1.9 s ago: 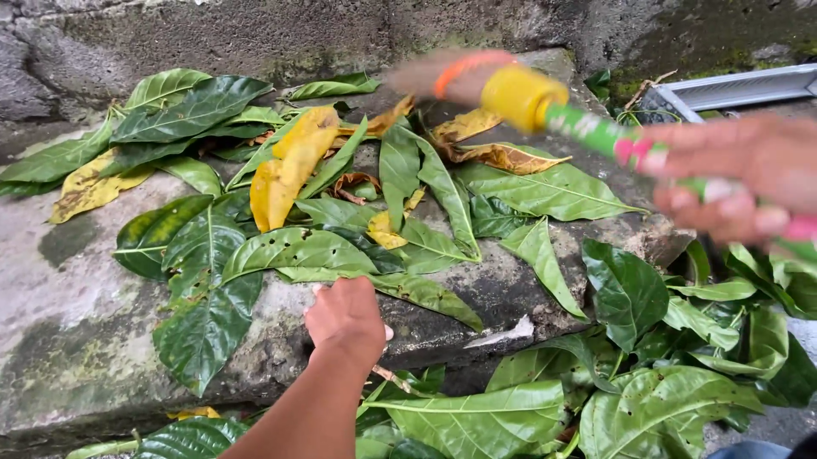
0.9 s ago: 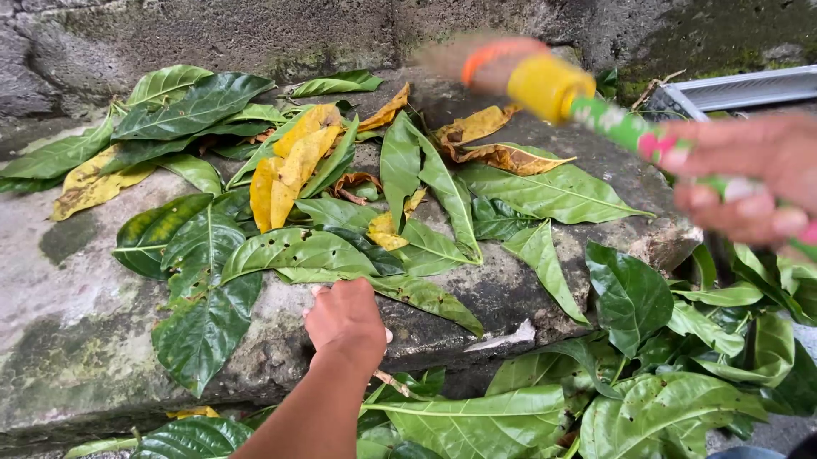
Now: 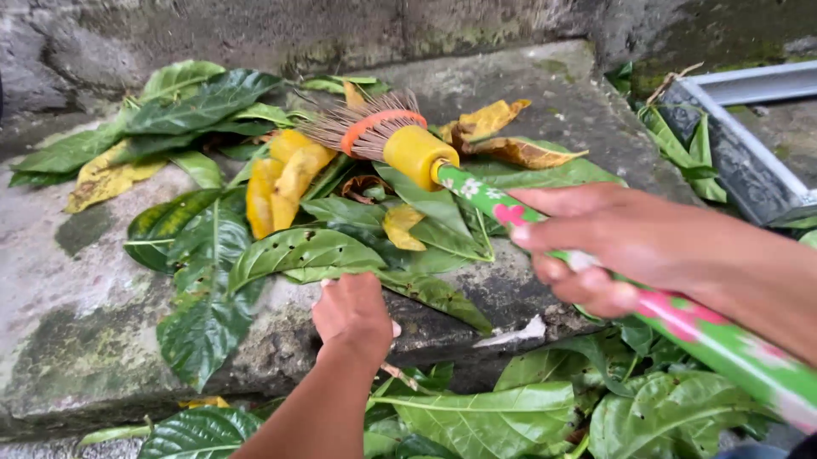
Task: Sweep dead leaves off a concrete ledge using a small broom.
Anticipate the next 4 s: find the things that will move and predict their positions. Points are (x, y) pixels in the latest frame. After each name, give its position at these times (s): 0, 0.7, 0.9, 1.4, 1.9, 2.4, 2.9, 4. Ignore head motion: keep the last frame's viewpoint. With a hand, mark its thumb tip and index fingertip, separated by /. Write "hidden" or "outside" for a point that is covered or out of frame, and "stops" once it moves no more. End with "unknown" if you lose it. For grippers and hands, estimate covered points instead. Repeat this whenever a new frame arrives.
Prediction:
small broom with green floral handle: (472, 190) (535, 88) (563, 114) (617, 125) (632, 110) (611, 100) (516, 100) (373, 103)
long dark green leaf: (202, 103) (202, 103) (202, 103) (202, 103) (202, 103) (202, 103) (202, 103) (216, 111)
right hand: (518, 244)/(502, 235) (618, 146)/(573, 120) (613, 142)/(598, 149) (663, 174)/(643, 169) (673, 154)/(652, 147) (651, 150)/(632, 145) (548, 159)/(532, 152) (451, 178)/(419, 144)

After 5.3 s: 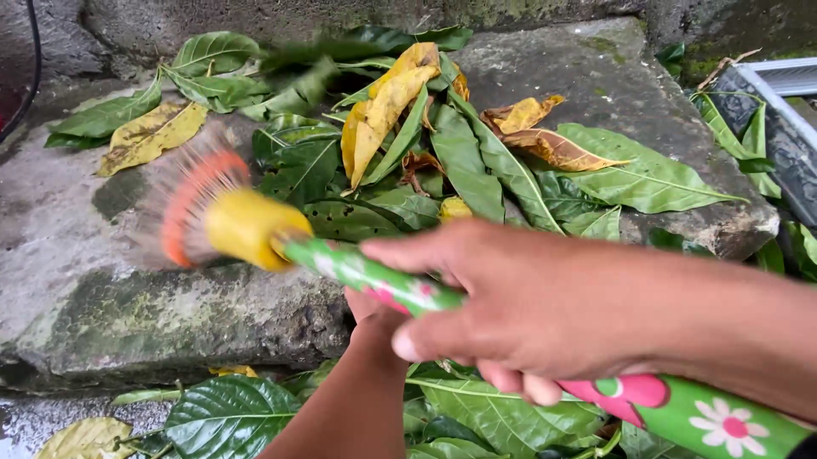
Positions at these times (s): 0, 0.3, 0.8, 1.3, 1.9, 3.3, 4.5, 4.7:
small broom with green floral handle: (338, 264) (387, 156) (341, 187) (324, 207) (496, 158) (644, 141) (535, 122) outside
large curled yellow leaf: (386, 108) (364, 147) stops
dark green leaf with holes: (296, 172) (277, 196) (319, 131) (302, 159) (268, 202) (245, 219) stops
left hand: (407, 265)/(407, 269) (408, 283)/(405, 273) (416, 255)/(422, 267) (401, 280)/(402, 277) (397, 281)/(399, 277) (400, 295)/(395, 280) (400, 282)/(400, 276) (403, 287)/(402, 279)
right hand: (398, 343)/(359, 247) (427, 231)/(416, 158) (388, 259)/(372, 186) (374, 285)/(353, 208) (585, 213)/(551, 152) (691, 198)/(681, 168) (571, 162)/(558, 164) (628, 46)/(590, 43)

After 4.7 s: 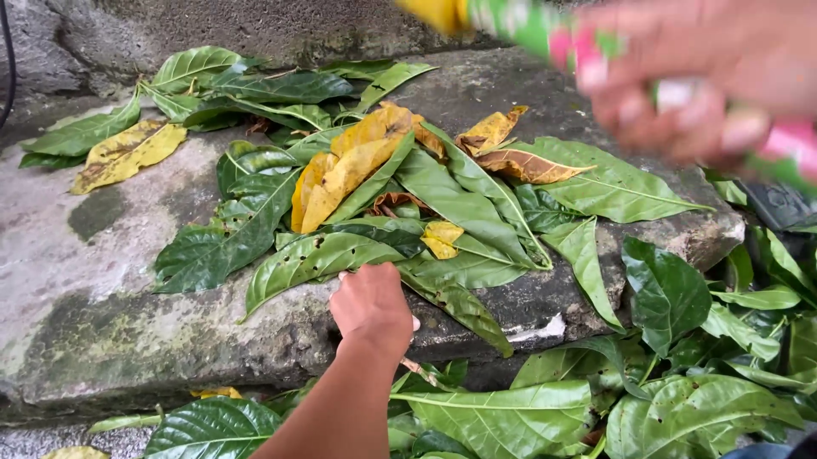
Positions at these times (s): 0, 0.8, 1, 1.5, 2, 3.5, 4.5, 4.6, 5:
small broom with green floral handle: (517, 19) (464, 72) (473, 137) (480, 158) (501, 160) (746, 61) (735, 122) (744, 127) (693, 130)
large curled yellow leaf: (347, 166) (347, 166) (347, 166) (347, 166) (347, 166) (463, 91) (442, 116) stops
withered brown leaf: (527, 166) (527, 166) (527, 166) (527, 166) (527, 166) (527, 166) (627, 91) (630, 94) (564, 125)
left hand: (389, 304)/(387, 295) (401, 320)/(386, 301) (386, 306)/(385, 296) (393, 314)/(382, 296) (401, 323)/(384, 302) (393, 301)/(391, 295) (411, 330)/(380, 301) stops
right hand: (595, 80)/(561, 75) (509, 107)/(502, 109) (519, 183)/(502, 153) (514, 199)/(509, 180) (526, 200)/(518, 189) (814, 169)/(777, 156) outside/(772, 166) (790, 199)/(758, 166) (771, 208)/(706, 164)

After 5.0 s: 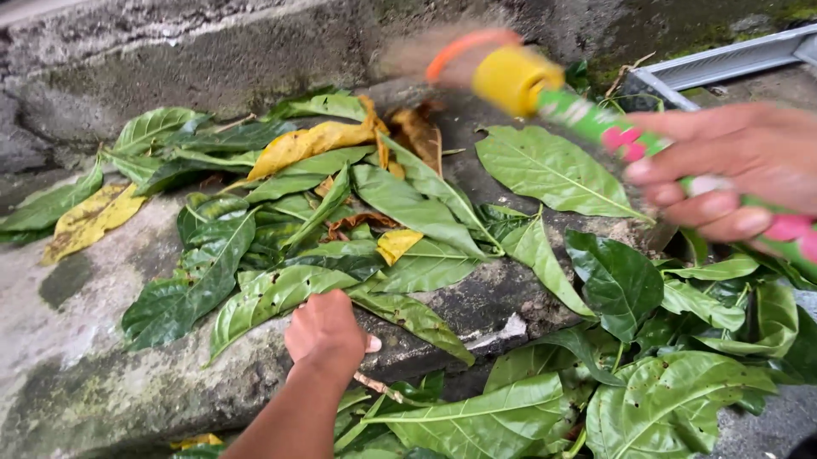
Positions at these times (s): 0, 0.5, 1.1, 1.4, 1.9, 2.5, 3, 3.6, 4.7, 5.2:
small broom with green floral handle: (574, 115) (585, 126) (607, 106) (577, 194) (579, 252) (540, 291) (577, 251) (592, 202) (458, 252) (433, 291)
large curled yellow leaf: (306, 144) (306, 144) (306, 144) (306, 144) (306, 144) (306, 144) (306, 144) (306, 144) (411, 85) (327, 104)
withered brown leaf: (419, 134) (424, 145) (361, 145) (361, 145) (361, 145) (361, 145) (361, 145) (361, 145) hidden hidden
broad light green leaf: (551, 172) (551, 172) (551, 172) (551, 172) (525, 164) (461, 165) (517, 175) stops
right hand: (649, 174)/(599, 142) (678, 183)/(636, 147) (670, 172)/(634, 143) (602, 268)/(596, 222) (556, 358)/(564, 338) (539, 412)/(548, 380) (569, 344)/(583, 331) (592, 284)/(610, 283) (502, 312)/(519, 306) (485, 342)/(501, 335)

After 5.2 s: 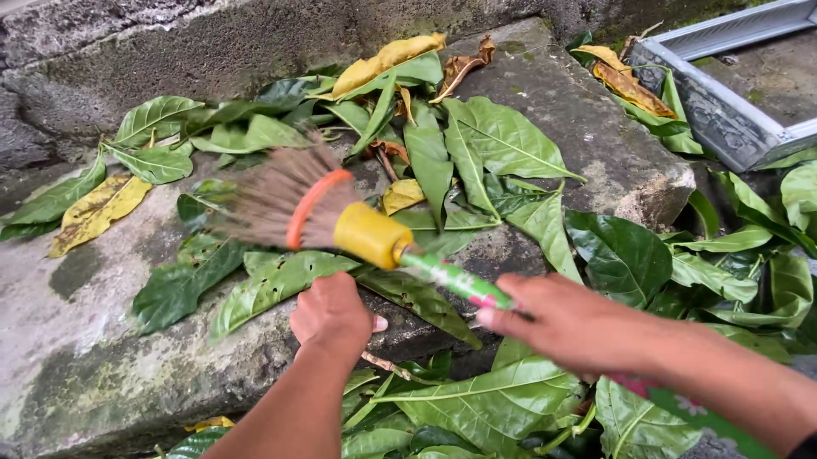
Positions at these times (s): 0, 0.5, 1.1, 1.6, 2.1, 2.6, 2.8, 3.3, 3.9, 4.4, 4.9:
small broom with green floral handle: (431, 268) (487, 154) (573, 141) (609, 93) (594, 107) (600, 114) (627, 147) (567, 40) (621, 63) (588, 60) (568, 98)
right hand: (484, 317)/(501, 311) (533, 220)/(557, 251) (586, 193)/(589, 215) (628, 179)/(667, 194) (638, 187)/(653, 193) (659, 193)/(658, 190) (655, 226)/(660, 220) (662, 123)/(686, 129) (695, 158)/(678, 147) (665, 132)/(668, 132) (639, 156)/(684, 169)

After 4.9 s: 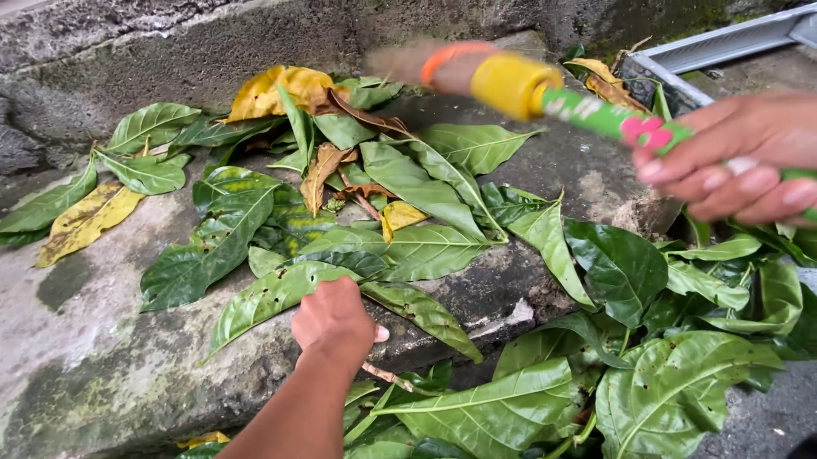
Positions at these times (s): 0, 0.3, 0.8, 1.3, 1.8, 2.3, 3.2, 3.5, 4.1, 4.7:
small broom with green floral handle: (574, 110) (602, 133) (677, 116) (530, 176) (541, 161) (540, 196) (613, 136) (571, 188) (554, 176) (540, 175)
right hand: (643, 167)/(688, 181) (639, 194)/(656, 191) (677, 180)/(715, 187) (584, 256)/(616, 256) (587, 240)/(602, 239) (583, 287)/(595, 272) (621, 221)/(641, 222) (611, 272)/(633, 263) (602, 256)/(614, 254) (597, 258)/(611, 246)

